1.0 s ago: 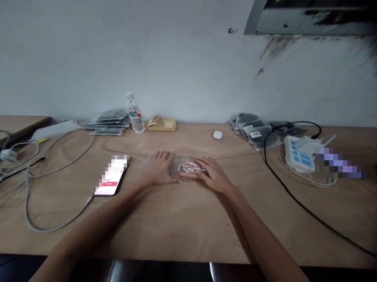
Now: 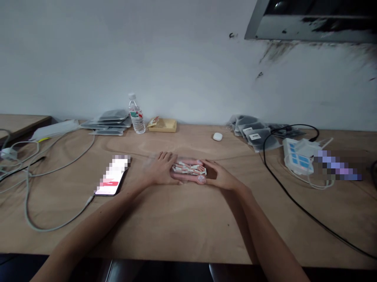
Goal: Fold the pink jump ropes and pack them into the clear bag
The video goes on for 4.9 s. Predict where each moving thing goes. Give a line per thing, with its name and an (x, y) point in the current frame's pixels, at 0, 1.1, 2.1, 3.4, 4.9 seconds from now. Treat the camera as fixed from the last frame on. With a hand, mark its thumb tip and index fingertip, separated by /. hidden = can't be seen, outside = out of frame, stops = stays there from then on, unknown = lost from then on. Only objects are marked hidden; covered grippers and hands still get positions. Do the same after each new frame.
pink beaded jump rope: (189, 170) (183, 170) (181, 171) (182, 170) (177, 165)
clear plastic bag: (172, 169) (172, 169) (177, 171) (180, 170) (176, 166)
left hand: (181, 186)/(179, 159) (174, 183)/(177, 155) (181, 187)/(181, 159) (181, 187)/(181, 159) (176, 179)/(177, 156)
right hand: (198, 181)/(194, 162) (194, 180)/(193, 160) (193, 178)/(189, 163) (193, 178)/(195, 161) (195, 170)/(194, 158)

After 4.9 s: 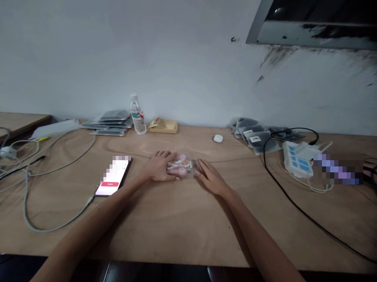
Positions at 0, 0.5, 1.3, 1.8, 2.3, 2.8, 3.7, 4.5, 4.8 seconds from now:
pink beaded jump rope: (178, 166) (178, 167) (179, 163) (183, 169) (182, 169) (182, 169) (182, 169) (183, 174) (179, 167)
clear plastic bag: (177, 167) (178, 169) (178, 164) (183, 170) (182, 170) (182, 170) (182, 170) (181, 175) (178, 167)
left hand: (178, 180)/(179, 158) (178, 182)/(179, 159) (179, 176)/(175, 155) (169, 165)/(175, 161) (169, 169)/(172, 160) (170, 168)/(172, 160) (172, 171)/(173, 159) (169, 170)/(174, 163) (168, 158)/(170, 161)
right hand: (196, 172)/(195, 159) (191, 183)/(190, 162) (192, 172)/(191, 164) (199, 171)/(194, 162) (198, 173)/(195, 164) (197, 172)/(194, 162) (196, 173)/(193, 165) (201, 171)/(201, 159) (201, 170)/(199, 164)

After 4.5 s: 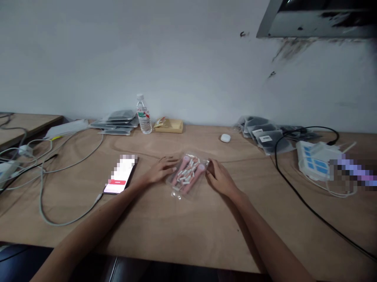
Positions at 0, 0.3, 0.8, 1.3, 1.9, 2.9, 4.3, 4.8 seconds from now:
pink beaded jump rope: (188, 174) (185, 167) (184, 166) (184, 168) (185, 169) (189, 171) (196, 172) (206, 164)
clear plastic bag: (187, 175) (184, 168) (179, 166) (180, 168) (181, 169) (184, 170) (179, 169) (175, 163)
left hand: (175, 170)/(180, 163) (174, 158)/(176, 161) (191, 175)/(185, 157) (189, 182)/(186, 159) (190, 181)/(189, 161) (193, 184)/(193, 163) (189, 185)/(190, 162) (185, 173)/(183, 156)
right hand: (207, 171)/(207, 159) (207, 170)/(205, 165) (196, 179)/(196, 162) (195, 184)/(196, 165) (199, 182)/(196, 166) (199, 174)/(198, 172) (199, 181)/(198, 161) (206, 172)/(206, 160)

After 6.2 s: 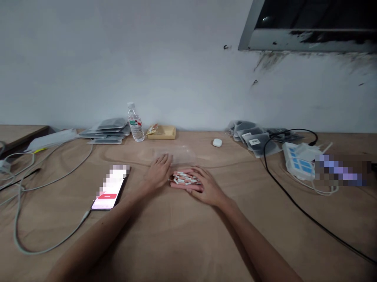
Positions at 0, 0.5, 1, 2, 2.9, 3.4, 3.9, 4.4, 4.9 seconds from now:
left hand: (169, 166)/(172, 156) (187, 187)/(190, 173) (176, 188)/(179, 174) (179, 189)/(179, 174) (184, 188)/(180, 176) (186, 186)/(185, 170) unknown
right hand: (189, 189)/(186, 173) (198, 185)/(194, 167) (193, 192)/(190, 169) (193, 189)/(190, 168) (194, 186)/(193, 170) (204, 173)/(197, 168) (188, 151)/(167, 154) (186, 158)/(169, 156) (186, 157)/(169, 159)

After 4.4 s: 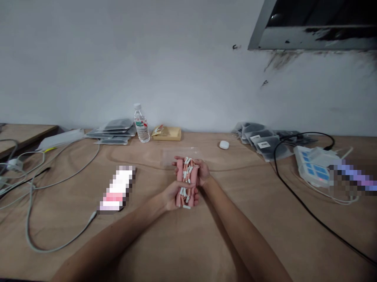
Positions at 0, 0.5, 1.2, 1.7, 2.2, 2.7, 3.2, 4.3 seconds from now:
right hand: (193, 161)/(176, 158) (193, 159)/(175, 161) (193, 156)/(174, 161) (193, 156)/(175, 160) (194, 155)/(175, 159) (194, 156)/(174, 159) (194, 156)/(175, 158) (198, 189)/(197, 168)

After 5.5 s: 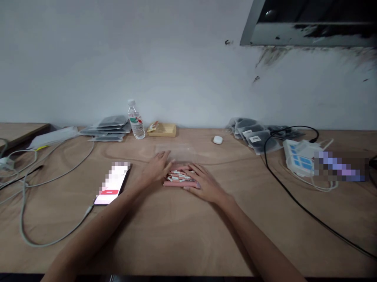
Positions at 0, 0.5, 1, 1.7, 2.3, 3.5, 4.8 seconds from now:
pink beaded jump rope: (180, 177) (189, 176) (198, 172) (199, 172) (193, 170) (188, 173) (183, 172)
clear plastic bag: (176, 154) (168, 157) (167, 163) (170, 166) (176, 171) (174, 172) (177, 172)
left hand: (172, 159)/(171, 152) (173, 164)/(167, 150) (171, 175)/(167, 153) (175, 177)/(173, 153) (186, 188)/(183, 160) (185, 187)/(182, 162) (189, 186)/(184, 164)
right hand: (185, 189)/(181, 171) (192, 189)/(189, 166) (200, 181)/(197, 166) (199, 180)/(197, 166) (198, 174)/(197, 159) (200, 179)/(197, 164) (194, 180)/(192, 165)

